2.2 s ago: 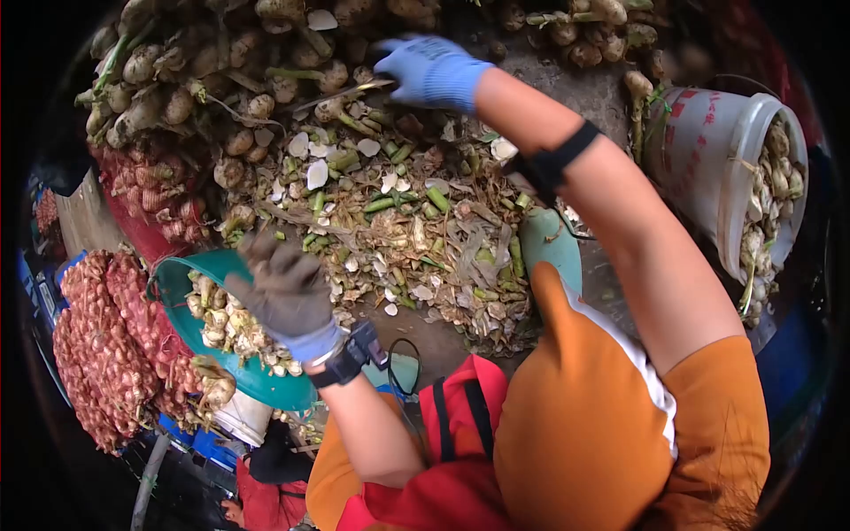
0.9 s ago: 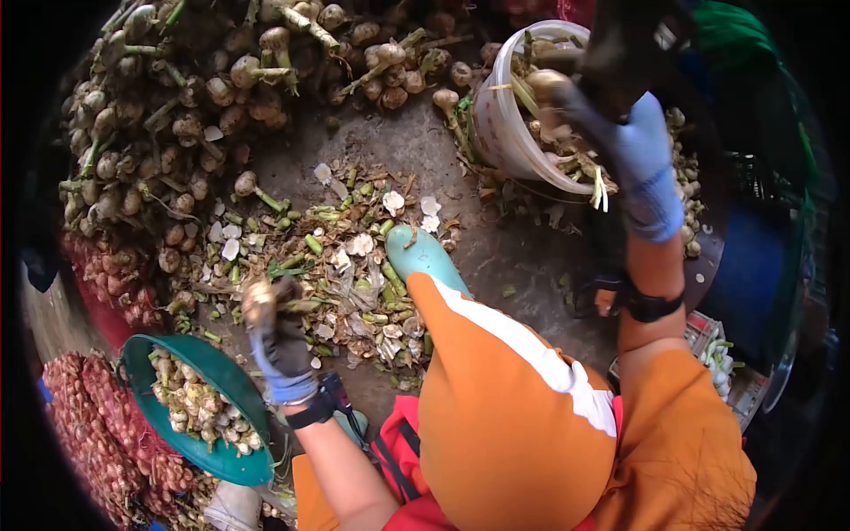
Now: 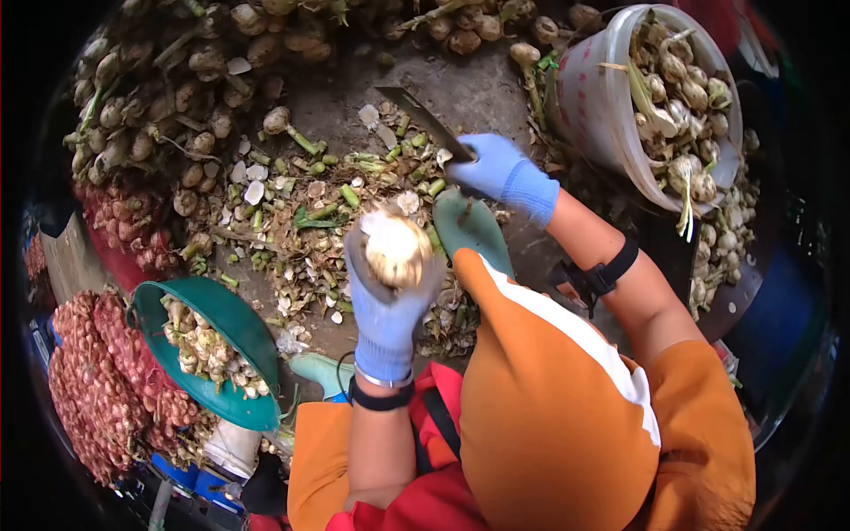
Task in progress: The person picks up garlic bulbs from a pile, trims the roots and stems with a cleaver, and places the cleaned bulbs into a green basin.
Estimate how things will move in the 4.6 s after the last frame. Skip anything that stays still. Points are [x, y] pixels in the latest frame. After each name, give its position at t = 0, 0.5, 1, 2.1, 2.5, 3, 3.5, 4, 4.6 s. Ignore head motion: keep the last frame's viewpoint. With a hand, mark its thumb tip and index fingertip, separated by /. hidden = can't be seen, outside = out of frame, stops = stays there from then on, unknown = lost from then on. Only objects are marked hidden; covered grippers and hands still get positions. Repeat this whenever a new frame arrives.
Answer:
cleaver: [422, 119] [492, 115] [490, 72] [381, 134] [337, 239] [365, 173] [374, 95] [374, 160] [382, 135]
garlic bulb: [396, 248] [207, 351] hidden hidden hidden hidden hidden hidden hidden
garlic bulb: [523, 54] [523, 54] [523, 54] [372, 246] [339, 230] [344, 231] hidden hidden hidden
garlic bulb: [464, 41] [464, 41] [464, 41] [464, 41] [464, 41] [464, 41] [403, 128] [352, 219] [374, 254]
garlic bulb: hidden hidden hidden hidden hidden hidden [470, 18] [428, 86] [438, 113]
left hand: [439, 263]/[378, 216] [209, 310]/[219, 281] [288, 252]/[310, 223] [383, 243]/[340, 217] [362, 237]/[324, 209] [301, 229]/[310, 217] [246, 248]/[269, 226] [364, 225]/[322, 200] [394, 248]/[334, 214]
right hand: [441, 183]/[442, 179] [489, 130]/[491, 113] [479, 85]/[492, 69] [405, 177]/[408, 166] [390, 197]/[384, 185] [397, 174]/[403, 167] [434, 87]/[427, 71] [370, 197]/[378, 182] [406, 183]/[408, 174]

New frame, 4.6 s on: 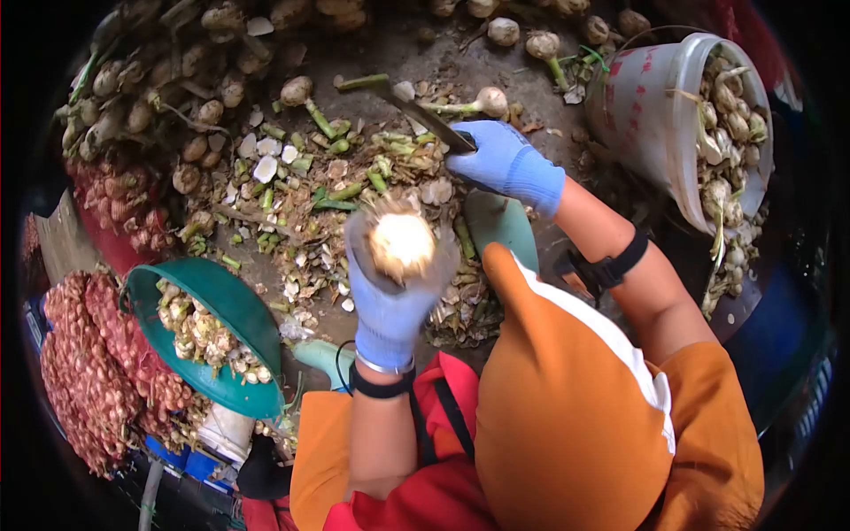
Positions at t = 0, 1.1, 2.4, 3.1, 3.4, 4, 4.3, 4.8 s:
cleaver: [425, 117] [417, 160] [420, 96] [511, 81] [409, 159] [362, 258] [377, 162] [364, 171]
garlic bulb: [401, 244] [316, 238] hidden hidden hidden hidden hidden hidden
garlic bulb: [491, 101] [491, 101] [393, 225] hidden hidden hidden hidden hidden
garlic bulb: [542, 45] [542, 45] [542, 45] [542, 45] [375, 191] [371, 209] [378, 224] [371, 214]
left hand: [444, 248]/[375, 204] [319, 237]/[278, 218] [429, 234]/[361, 187] [234, 243]/[264, 199] [384, 204]/[365, 180] [394, 230]/[346, 198] [413, 238]/[373, 202] [369, 209]/[352, 190]
right hand: [449, 173]/[450, 163] [433, 176]/[434, 162] [437, 150]/[441, 151] [509, 100]/[509, 82] [429, 201]/[427, 178] [441, 215]/[428, 189] [449, 162]/[445, 148] [427, 179]/[428, 159]

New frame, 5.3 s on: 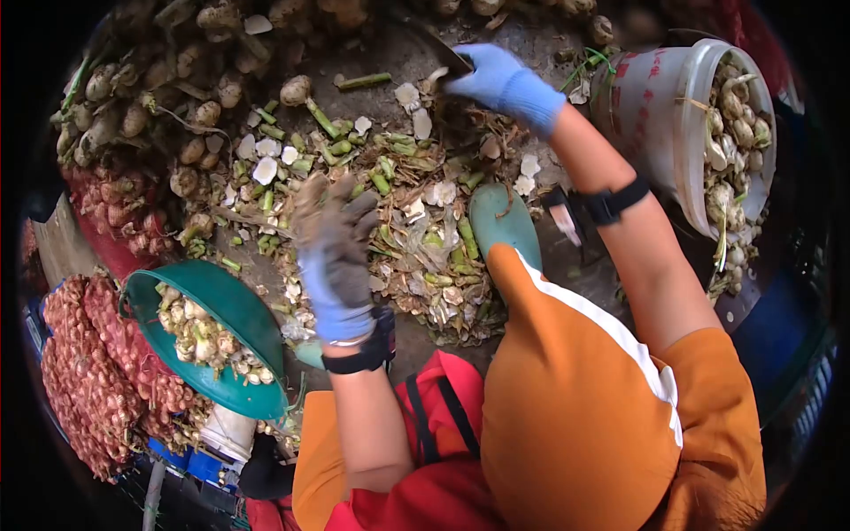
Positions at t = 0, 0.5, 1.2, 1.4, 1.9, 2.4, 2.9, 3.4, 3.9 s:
cleaver: [436, 46] [374, 259] outside [428, 3] [395, 144] [358, 195] [434, 165] [410, 89] [348, 267]
garlic bulb: [440, 78] [379, 212] [182, 355] hidden hidden hidden hidden hidden hidden
garlic bulb: hidden hidden hidden [448, 25] [345, 195] [366, 243] [351, 248] hidden hidden
garlic bulb: hidden hidden hidden [485, 80] [485, 80] [485, 80] [485, 80] [377, 182] [350, 211]
left hand: [331, 216]/[319, 174] [399, 232]/[364, 195] [190, 364]/[188, 311] [223, 287]/[236, 232] [381, 211]/[337, 175] [409, 255]/[342, 210] [325, 250]/[307, 220] [391, 212]/[358, 185] [385, 233]/[336, 206]
right hand: [444, 84]/[445, 76] [444, 211]/[432, 187] [476, 22]/[471, 4] [458, 36]/[459, 15] [394, 178]/[395, 166] [432, 178]/[424, 159] [456, 178]/[455, 162] [413, 167]/[411, 165] [427, 210]/[406, 182]

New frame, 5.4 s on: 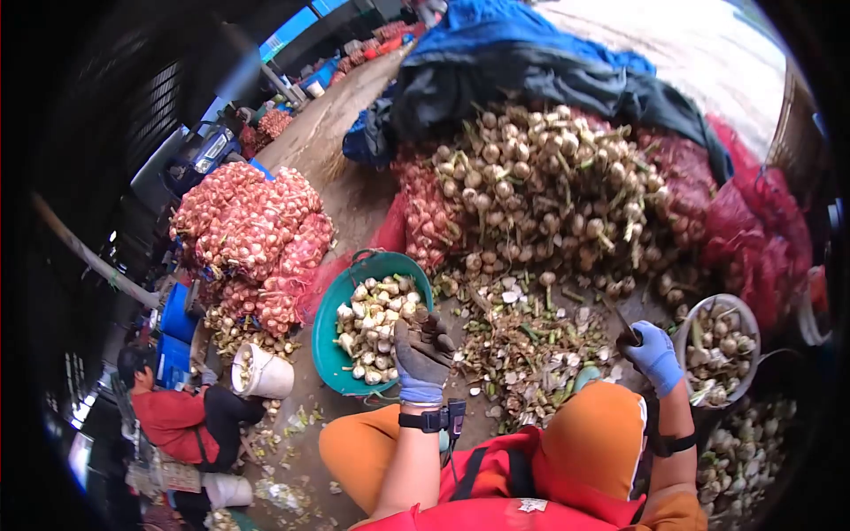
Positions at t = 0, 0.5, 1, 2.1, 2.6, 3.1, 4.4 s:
cleaver: [620, 320] hidden hidden [515, 289] [483, 321] [534, 291] [494, 313]
garlic bulb: [547, 279] [547, 279] [547, 279] [528, 289] [491, 315] [494, 319] hidden
left hand: [395, 324]/[418, 311] [346, 394]/[363, 399] [247, 361]/[282, 334] [498, 310]/[507, 311] [497, 325]/[487, 305] [496, 315]/[489, 297] [496, 326]/[491, 310]
right hand: [624, 344]/[632, 339] [755, 438]/[766, 394] [782, 453]/[776, 372] [514, 308]/[520, 306] [508, 316]/[506, 305] [527, 306]/[531, 307] [506, 317]/[511, 311]

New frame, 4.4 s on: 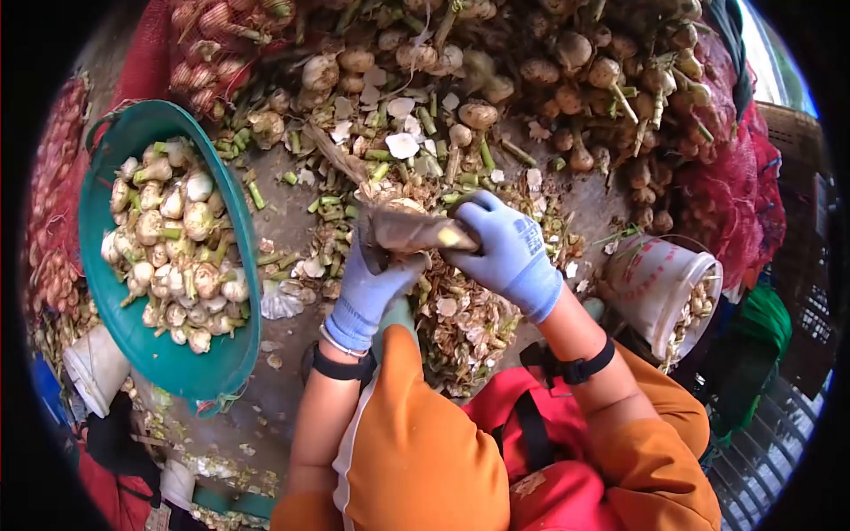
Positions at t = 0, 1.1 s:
cleaver: [409, 232] [447, 153]
garlic bulb: [460, 135] [407, 254]
right hand: [446, 250]/[454, 230] [426, 230]/[431, 224]

